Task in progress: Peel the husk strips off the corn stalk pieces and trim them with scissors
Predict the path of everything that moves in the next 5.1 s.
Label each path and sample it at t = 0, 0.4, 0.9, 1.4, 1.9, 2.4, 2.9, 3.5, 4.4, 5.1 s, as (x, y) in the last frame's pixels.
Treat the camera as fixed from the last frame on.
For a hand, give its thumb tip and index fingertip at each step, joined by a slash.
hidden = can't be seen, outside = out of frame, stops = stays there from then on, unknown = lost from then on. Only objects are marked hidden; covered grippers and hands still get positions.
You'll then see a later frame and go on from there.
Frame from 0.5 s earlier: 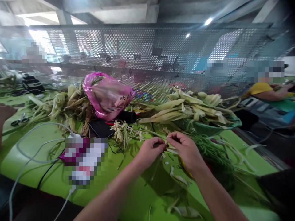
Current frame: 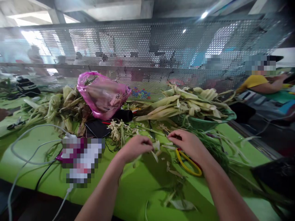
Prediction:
long tapered pale green husk strip: hidden hidden hidden (150, 129) (155, 127) (146, 125) (143, 128) (141, 127) (144, 128) (144, 126)
short narrow husk strip: hidden hidden (170, 130) (167, 120) stops
left hand: (153, 148)/(154, 150) (159, 159)/(161, 156) (152, 140)/(153, 144) (144, 130)/(146, 133) (152, 132)/(153, 130) (153, 133)/(155, 133) (149, 129)/(148, 135) (152, 131)/(148, 135) (155, 138)/(152, 136) (154, 137)/(152, 136)
right hand: (170, 138)/(169, 139) (167, 141)/(168, 142) (179, 127)/(180, 122) (160, 132)/(160, 134) (163, 129)/(163, 131) (154, 134)/(152, 136) (152, 137)/(152, 141) (153, 140)/(152, 136) (153, 138)/(156, 135) (154, 140)/(152, 138)

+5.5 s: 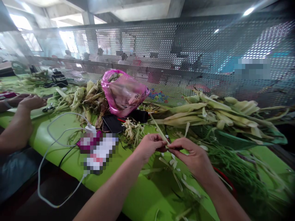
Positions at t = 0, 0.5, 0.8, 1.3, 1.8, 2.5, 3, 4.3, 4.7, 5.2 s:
long tapered pale green husk strip: (160, 132) (165, 132) (167, 129) (166, 129) (163, 130) (163, 130) (164, 130) (174, 129) (165, 130) (170, 129)

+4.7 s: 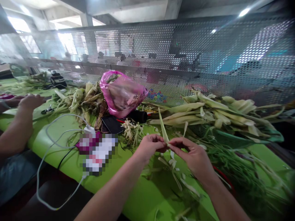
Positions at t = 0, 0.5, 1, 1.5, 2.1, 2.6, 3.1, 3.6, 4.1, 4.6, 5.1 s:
left hand: (171, 144)/(164, 142) (172, 143)/(166, 143) (170, 144)/(164, 142) (166, 145)/(163, 143) (173, 145)/(167, 145) (168, 144)/(164, 144) (172, 145)/(168, 146) (166, 144)/(164, 145) (168, 144)/(165, 143) stops

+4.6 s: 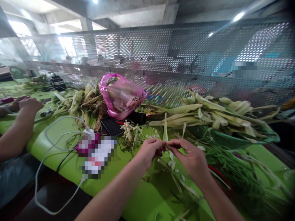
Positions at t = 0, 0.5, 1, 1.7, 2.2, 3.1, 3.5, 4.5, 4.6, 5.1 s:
long tapered pale green husk strip: (165, 131) (165, 132) (162, 135) (161, 133) (167, 133) (180, 135) (173, 133) (177, 133) (167, 130) (165, 132)
left hand: (166, 143)/(164, 145) (166, 145)/(163, 144) (168, 143)/(164, 146) (166, 145)/(163, 146) (168, 147)/(168, 150) (171, 141)/(168, 144) (167, 137)/(165, 141) (169, 140)/(168, 143) stops
right hand: (169, 146)/(168, 144) (170, 144)/(170, 145) (170, 146)/(170, 147) (170, 146)/(168, 145) (170, 144)/(171, 143) (171, 142)/(173, 146) (193, 153)/(191, 150) (173, 145)/(171, 144) (171, 146)/(170, 143) (172, 148)/(170, 147)

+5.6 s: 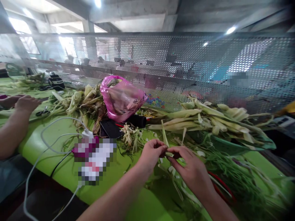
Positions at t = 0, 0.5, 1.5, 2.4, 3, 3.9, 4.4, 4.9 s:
long tapered pale green husk strip: (165, 136) (165, 136) (166, 135) (171, 140) (171, 142) (171, 143) (174, 141) (175, 140)
left hand: (171, 146)/(165, 147) (170, 145)/(164, 146) (174, 147)/(170, 152) (180, 154)/(173, 158) (176, 156)/(172, 156) (174, 155)/(171, 156) (177, 158)/(173, 158) (180, 159)/(175, 160)
right hand: (170, 156)/(169, 152) (169, 157)/(167, 155) (174, 154)/(173, 151) (181, 156)/(180, 155) (179, 157)/(178, 157) (181, 158)/(179, 155) (179, 158)/(178, 159) (179, 157)/(179, 159)

